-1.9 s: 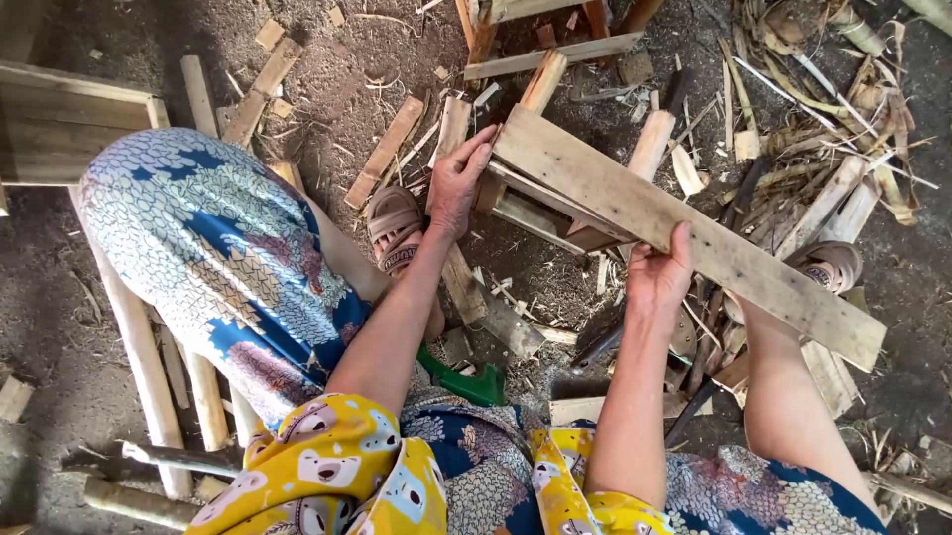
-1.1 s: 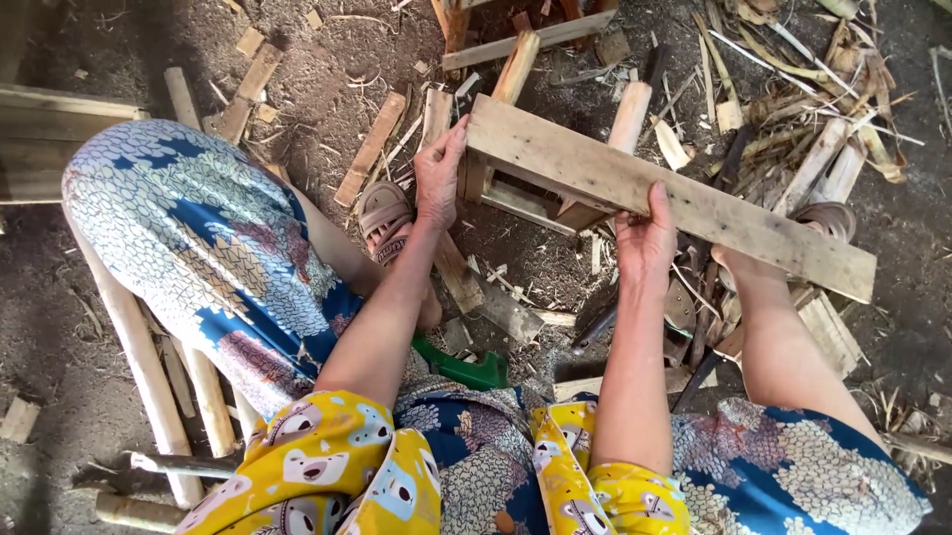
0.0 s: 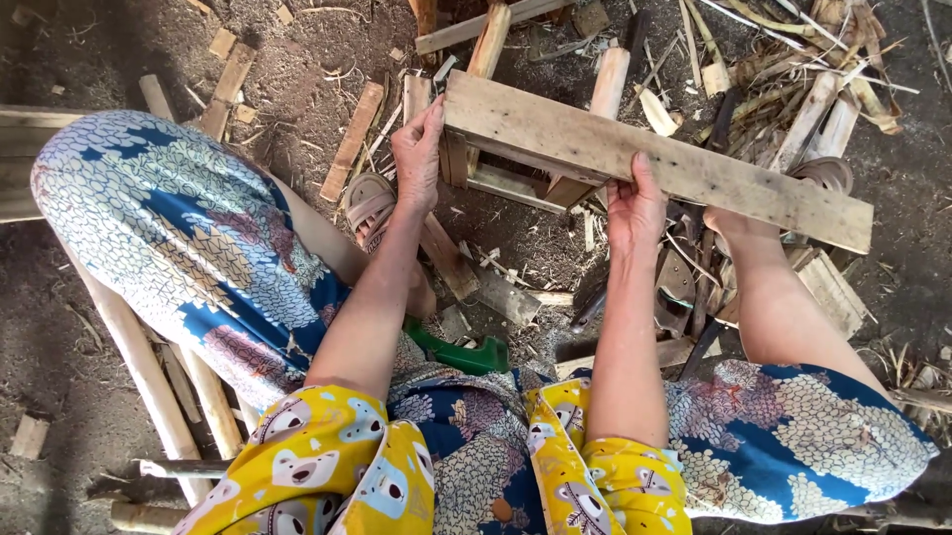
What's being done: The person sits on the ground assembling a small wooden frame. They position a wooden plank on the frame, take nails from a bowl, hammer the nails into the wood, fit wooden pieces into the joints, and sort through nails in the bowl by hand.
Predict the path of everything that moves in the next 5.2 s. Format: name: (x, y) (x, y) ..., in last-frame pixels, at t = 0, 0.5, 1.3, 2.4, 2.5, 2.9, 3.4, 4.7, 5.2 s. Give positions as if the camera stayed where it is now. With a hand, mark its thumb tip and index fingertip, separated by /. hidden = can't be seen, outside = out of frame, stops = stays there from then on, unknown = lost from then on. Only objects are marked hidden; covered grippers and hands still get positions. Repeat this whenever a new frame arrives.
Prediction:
left hand: (444, 111)/(441, 96) (419, 87)/(452, 118) (444, 110)/(445, 110) (452, 108)/(449, 129) (450, 109)/(454, 121) (448, 108)/(455, 107) (452, 104)/(438, 133) (447, 103)/(451, 80) (527, 95)/(532, 73)

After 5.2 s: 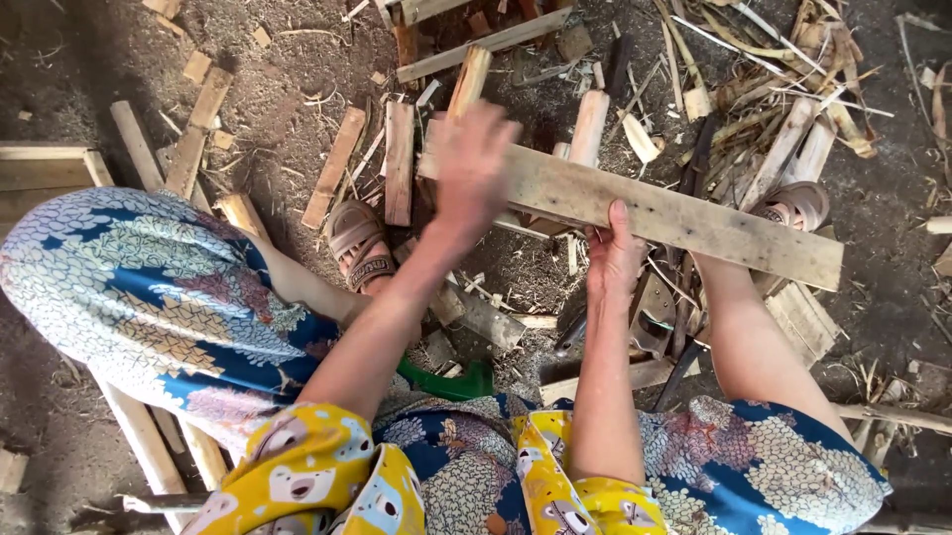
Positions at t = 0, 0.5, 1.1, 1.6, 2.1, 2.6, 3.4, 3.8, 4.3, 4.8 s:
short reddish wood block: (399, 163) (399, 163) (399, 163) (399, 163) (401, 154) (422, 203) (777, 175) (674, 132) (572, 123) (558, 146)
left hand: (514, 143)/(518, 123) (568, 172)/(556, 165) (569, 161)/(561, 161) (573, 157)/(565, 159) (570, 157)/(566, 153) (571, 154)/(565, 155) (569, 161)/(549, 172) (558, 162)/(555, 148) (567, 157)/(554, 159) (569, 163)/(551, 165)
right hand: (617, 205)/(621, 208) (610, 240)/(606, 257) (581, 116)/(597, 114) (526, 241)/(525, 235) (392, 226)/(388, 200) (444, 262)/(441, 247) (817, 203)/(805, 192) (707, 132)/(691, 132) (624, 123)/(609, 120) (597, 157)/(589, 147)

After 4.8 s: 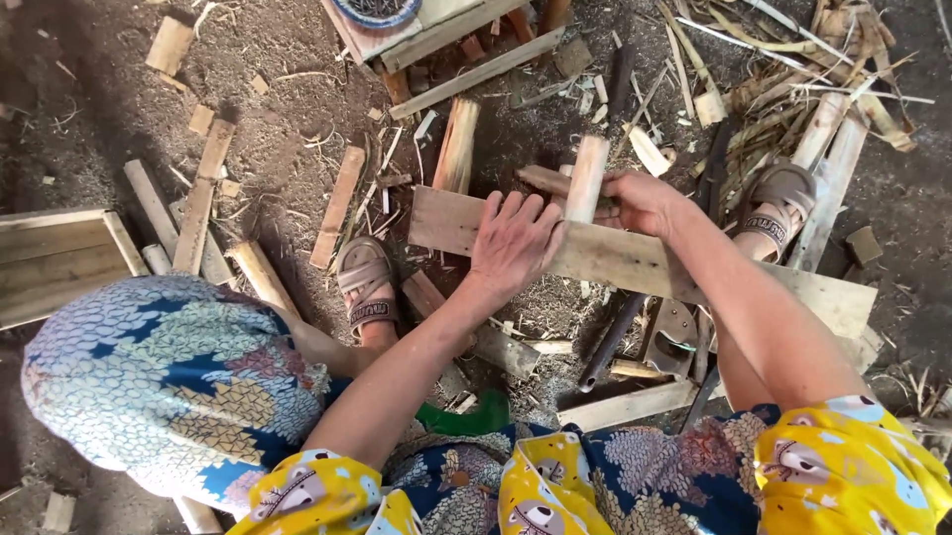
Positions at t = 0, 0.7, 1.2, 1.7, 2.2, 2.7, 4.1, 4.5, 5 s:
long wooden plank: (637, 262) (636, 260) (636, 259) (628, 252) (626, 288) (624, 292) (617, 291) (612, 281) (601, 267)
short reddish wood block: (556, 184) (558, 172) (553, 185) (551, 190) (543, 200) stops
left hand: (563, 221)/(545, 222) (567, 223)/(550, 224) (568, 220)/(549, 221) (568, 212)/(546, 213) (561, 239)/(544, 240) (559, 246)/(549, 242) (566, 255)/(563, 243) (561, 245)/(564, 235) (572, 246)/(571, 238)
right hand: (598, 192)/(589, 181) (594, 189)/(584, 176) (580, 200)/(573, 193) (582, 203)/(579, 199) (569, 280)/(593, 209) (570, 306)/(581, 244) (571, 304)/(578, 243) (571, 294)/(572, 235) (437, 8)/outside

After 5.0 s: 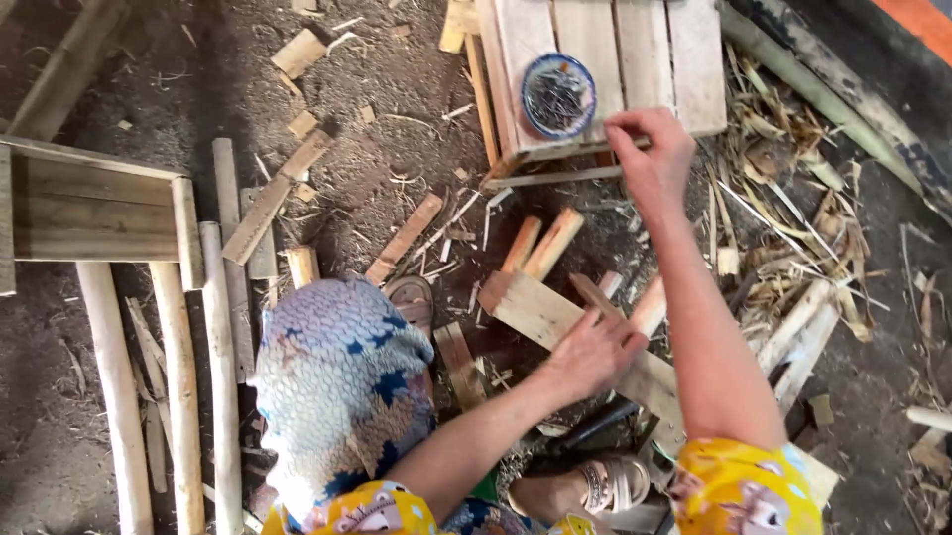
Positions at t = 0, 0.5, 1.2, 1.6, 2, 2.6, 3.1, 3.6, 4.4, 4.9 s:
right hand: (605, 130)/(605, 124) (571, 102)/(574, 103) (570, 111)/(571, 106) (581, 102)/(581, 102) (589, 103)/(583, 87) (576, 88)/(577, 87) (588, 97)/(584, 84) (579, 85)/(581, 90) (587, 81)/(591, 76) (595, 110)/(579, 102)

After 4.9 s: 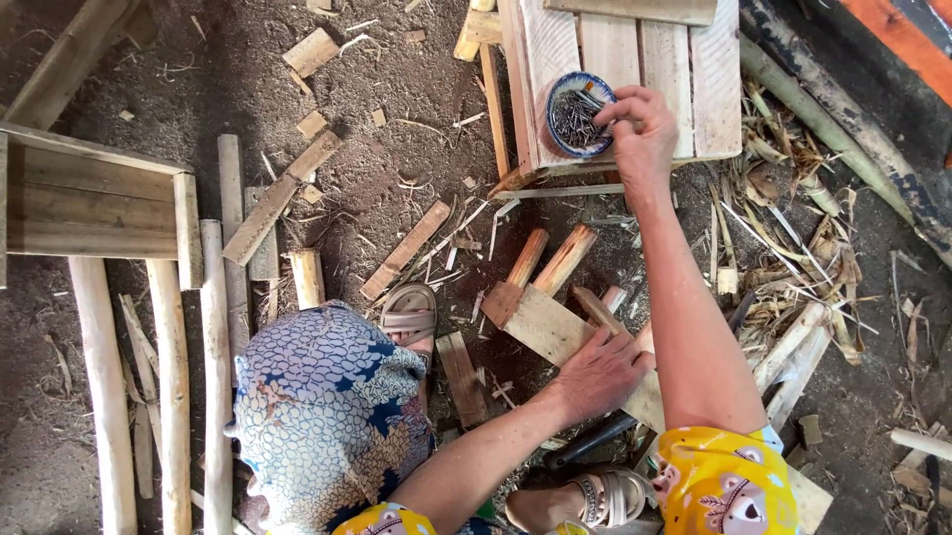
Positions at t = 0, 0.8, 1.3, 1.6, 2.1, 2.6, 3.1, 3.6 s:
long wooden plank: (653, 400) (653, 399) (653, 398) (653, 397) (653, 399) (655, 401) (653, 408) (662, 438)
left hand: (632, 370)/(635, 361) (628, 372)/(635, 364) (627, 373)/(634, 364) (634, 371)/(637, 363) (628, 372)/(632, 367) (630, 377)/(633, 370) (632, 376)/(635, 368) (630, 391)/(636, 369)
right hand: (616, 129)/(600, 120) (605, 91)/(615, 90) (624, 87)/(621, 91) (611, 85)/(612, 99) (601, 83)/(608, 88) (605, 108)/(610, 94) (638, 138)/(638, 128) (604, 418)/(646, 358)

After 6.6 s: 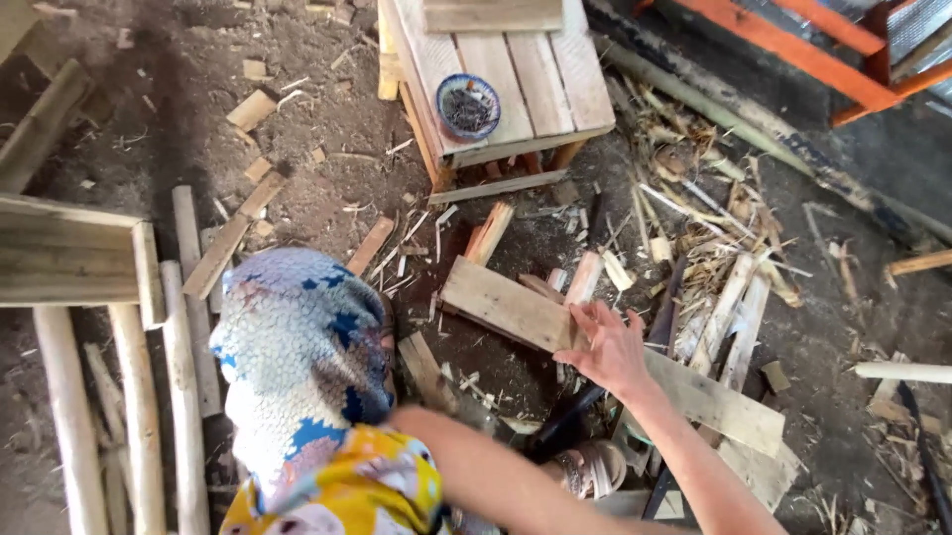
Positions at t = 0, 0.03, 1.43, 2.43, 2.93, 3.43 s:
long wooden plank: (610, 354) (612, 353) (585, 335) stops

